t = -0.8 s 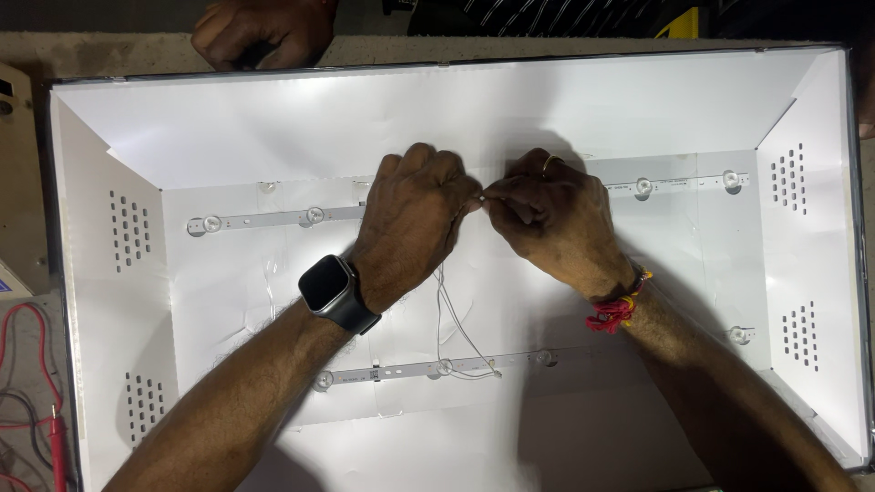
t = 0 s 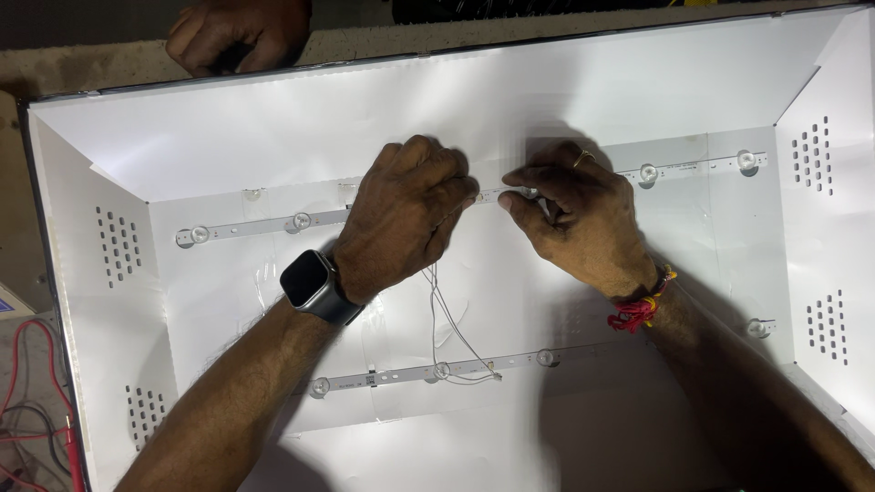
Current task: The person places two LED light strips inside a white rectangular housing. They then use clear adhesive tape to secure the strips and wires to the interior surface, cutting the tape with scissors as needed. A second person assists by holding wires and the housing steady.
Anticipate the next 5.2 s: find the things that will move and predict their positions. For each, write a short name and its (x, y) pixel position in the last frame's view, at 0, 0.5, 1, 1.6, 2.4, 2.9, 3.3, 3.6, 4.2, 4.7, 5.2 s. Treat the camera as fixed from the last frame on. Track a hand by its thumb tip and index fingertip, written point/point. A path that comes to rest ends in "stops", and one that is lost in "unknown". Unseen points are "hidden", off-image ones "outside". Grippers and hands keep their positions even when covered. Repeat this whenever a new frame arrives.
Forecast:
thin LED connecting wires: (433, 283) (437, 284) (433, 285) (436, 287) (439, 294) (441, 314) (453, 336) (454, 340) (454, 340) (454, 340) hidden
left hand: (474, 203)/(472, 191) (467, 202)/(457, 194) (456, 205)/(460, 199) (464, 200)/(468, 200) (467, 204)/(475, 203) (450, 235)/(469, 192) (492, 263)/(469, 196) (514, 304)/(466, 199) (424, 299)/(446, 258) outside outside
right hand: (506, 201)/(515, 183) (505, 201)/(515, 186) (501, 202)/(511, 184) (488, 206)/(495, 201) (488, 208)/(493, 204) (486, 207)/(490, 198) (495, 221)/(483, 198) (495, 222)/(484, 197) (576, 327)/(576, 293) (574, 452)/(586, 452) outside

